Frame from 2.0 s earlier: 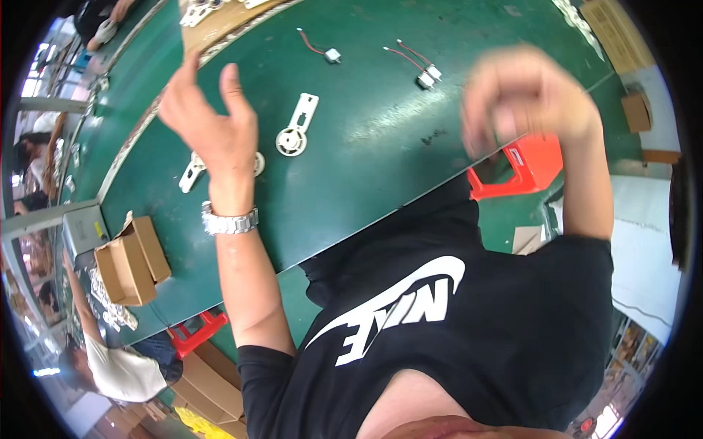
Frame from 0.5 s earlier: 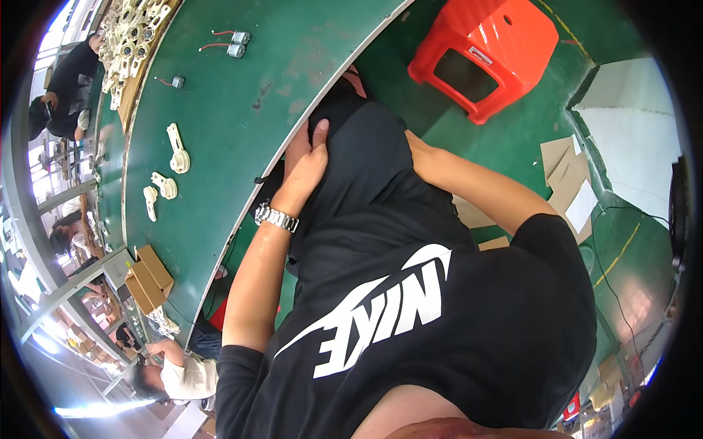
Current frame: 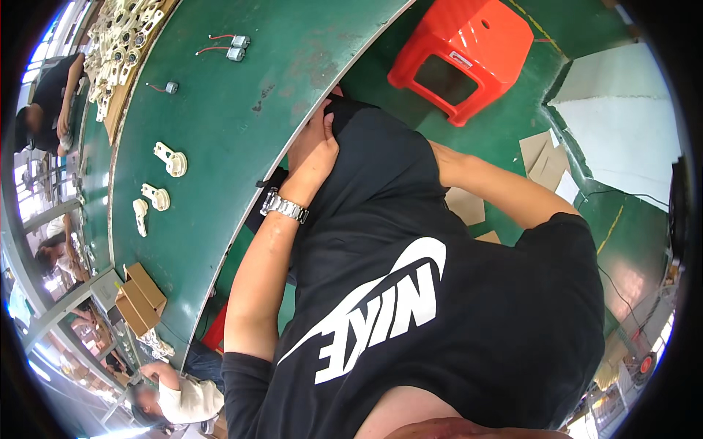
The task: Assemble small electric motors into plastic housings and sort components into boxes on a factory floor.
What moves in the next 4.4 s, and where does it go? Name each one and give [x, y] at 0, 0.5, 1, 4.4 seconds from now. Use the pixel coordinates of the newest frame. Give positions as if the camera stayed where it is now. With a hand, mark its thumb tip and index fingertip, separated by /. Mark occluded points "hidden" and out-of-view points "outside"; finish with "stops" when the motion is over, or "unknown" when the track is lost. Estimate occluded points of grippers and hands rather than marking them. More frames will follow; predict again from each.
round white earbud case: hidden [448, 156] [385, 123] [380, 110]
left hand: [328, 115]/[326, 101] [342, 130]/[344, 112] [383, 128]/[384, 120] [376, 109]/[376, 100]
right hand: [400, 174]/[386, 153] [453, 163]/[444, 142] [399, 116]/[389, 104] [431, 59]/[426, 50]

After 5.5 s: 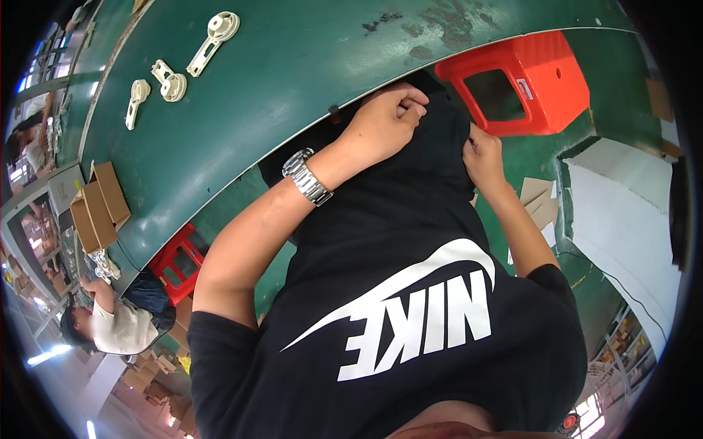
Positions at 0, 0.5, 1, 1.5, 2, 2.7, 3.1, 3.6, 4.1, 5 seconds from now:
white plastic motor housing: [214, 42] [214, 42] [214, 42] [214, 42] [218, 29] outside outside outside outside outside
left hand: [417, 111]/[423, 104] [393, 142]/[397, 133] [138, 31]/[154, 18] [132, 11]/[145, 1] [234, 49]/[207, 48] [212, 10]/outside outside outside outside outside
right hand: [466, 140]/[457, 122] [488, 143]/[483, 124] unknown

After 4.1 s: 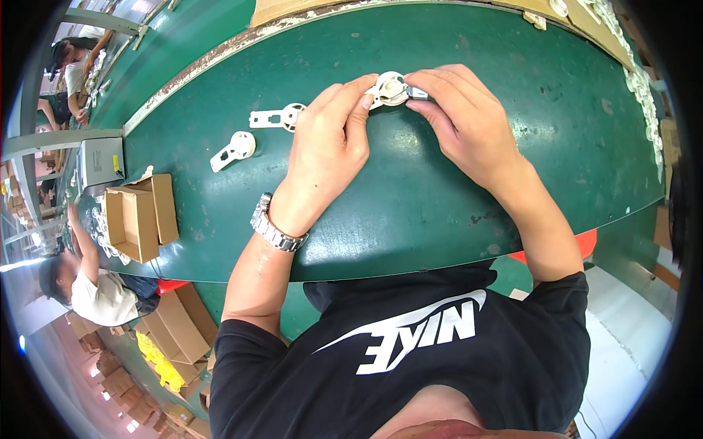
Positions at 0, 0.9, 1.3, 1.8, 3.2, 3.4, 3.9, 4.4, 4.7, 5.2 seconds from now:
white plastic motor housing: [381, 93] [384, 101] [383, 101] [384, 103] [401, 105] [409, 109] [432, 65] hidden hidden hidden
white plastic motor housing: [279, 117] [279, 117] [279, 117] [279, 117] [279, 117] [279, 117] [279, 117] [304, 77] [368, 65] [368, 73]
small motor with red and black wires: [417, 93] [406, 101] [405, 101] [403, 101] [411, 101] [418, 106] [447, 61] hidden hidden hidden
small motor with red and black wires: [498, 158] [498, 158] [498, 158] [498, 158] [498, 158] [498, 158] [498, 158] [498, 158] [502, 158] [508, 121]
left hand: [367, 100]/[376, 83] [392, 115]/[377, 100] [390, 111]/[376, 102] [390, 110]/[383, 100] [391, 114]/[393, 107] [396, 115]/[399, 106] [310, 122]/[295, 82] [293, 95]/[291, 84] [351, 86]/[345, 70] [369, 93]/[357, 66]
right hand: [419, 107]/[413, 81] [420, 111]/[409, 94] [425, 104]/[414, 87] [422, 107]/[418, 91] [419, 107]/[407, 93] [420, 109]/[409, 98] [447, 57]/[443, 55] outside [492, 158]/[524, 127] [520, 112]/[520, 94]

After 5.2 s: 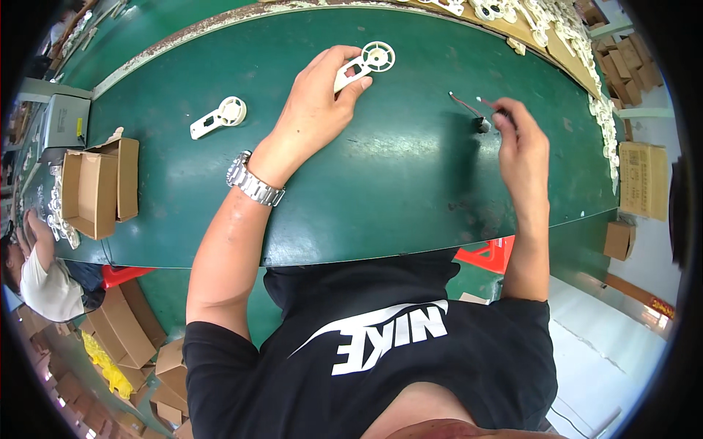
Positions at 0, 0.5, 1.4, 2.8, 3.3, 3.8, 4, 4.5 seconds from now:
white plastic motor housing: [365, 66] [364, 67] [380, 82] [375, 86] [378, 87] [378, 90] [380, 91] [386, 93]
small motor with red and black wires: [491, 121] [424, 68] [396, 96] [390, 95] [397, 89] [394, 90] [392, 92] [398, 92]
left hand: [369, 81]/[363, 55] [366, 83]/[364, 58] [372, 94]/[380, 75] [368, 90]/[369, 84] [372, 92]/[373, 84] [371, 91]/[375, 84] [374, 92]/[377, 86] [376, 93]/[384, 86]
right hand: [499, 117]/[501, 102] [416, 75]/[421, 58] [398, 91]/[402, 77] [392, 110]/[395, 86] [402, 103]/[400, 84] [405, 99]/[399, 84] [402, 100]/[398, 87] [393, 100]/[388, 79]

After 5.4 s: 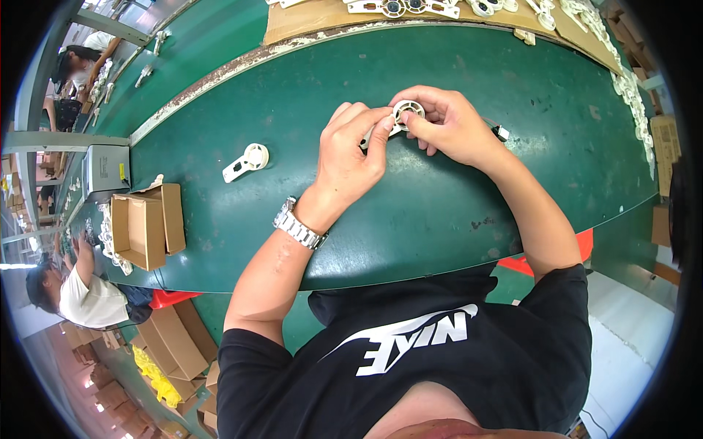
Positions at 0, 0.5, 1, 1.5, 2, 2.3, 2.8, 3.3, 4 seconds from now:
white plastic motor housing: [397, 122] [392, 119] [399, 123] outside hidden hidden hidden hidden hidden
white plastic motor housing: [246, 162] [246, 162] [246, 162] [246, 162] [304, 111] [371, 88] [373, 91] [376, 95] [388, 104]
small motor with red and black wires: [408, 115] [404, 111] [409, 118] outside hidden hidden hidden hidden hidden
small motor with red and black wires: [501, 133] [501, 133] [501, 133] [501, 133] [501, 133] [493, 115] [431, 94] [438, 105] [427, 104]
left hand: [388, 121]/[392, 115] [385, 117]/[388, 112] [387, 121]/[392, 116] [243, 184]/[230, 142] [298, 131]/[290, 113] [357, 107]/[350, 89] [359, 109]/[354, 90] [360, 109]/[355, 88] [374, 120]/[372, 99]
right hand: [401, 116]/[395, 114] [403, 120]/[392, 108] [404, 124]/[397, 109] outside [483, 112]/[488, 83] [482, 122]/[488, 109] [427, 102]/[426, 86] [428, 111]/[425, 97] [426, 105]/[424, 96]

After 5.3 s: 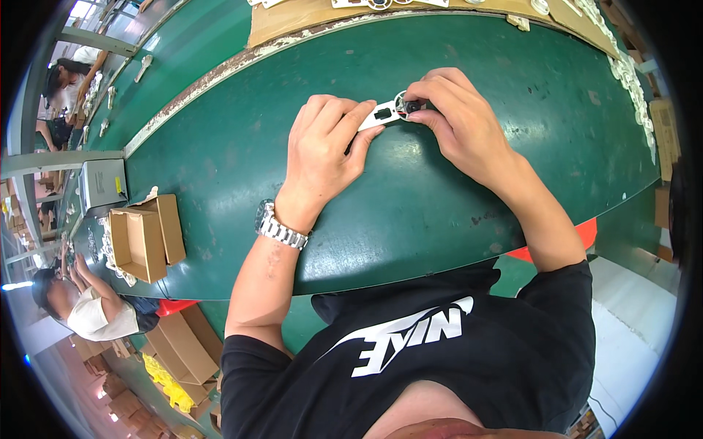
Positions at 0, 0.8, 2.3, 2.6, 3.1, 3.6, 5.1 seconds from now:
white plastic motor housing: [390, 111] [399, 117] [403, 113] [399, 105] outside hidden hidden
small motor with red and black wires: [412, 106] [411, 114] [413, 109] [417, 103] outside hidden hidden
left hand: [373, 127]/[372, 106] [375, 129]/[377, 109] [376, 130]/[379, 108] [373, 121]/[367, 79] [343, 112]/[326, 77] [328, 109]/[331, 89] outside
right hand: [418, 115]/[415, 100] [410, 123]/[396, 107] [412, 115]/[402, 105] [410, 108]/[401, 101] outside [517, 60]/[511, 52] unknown

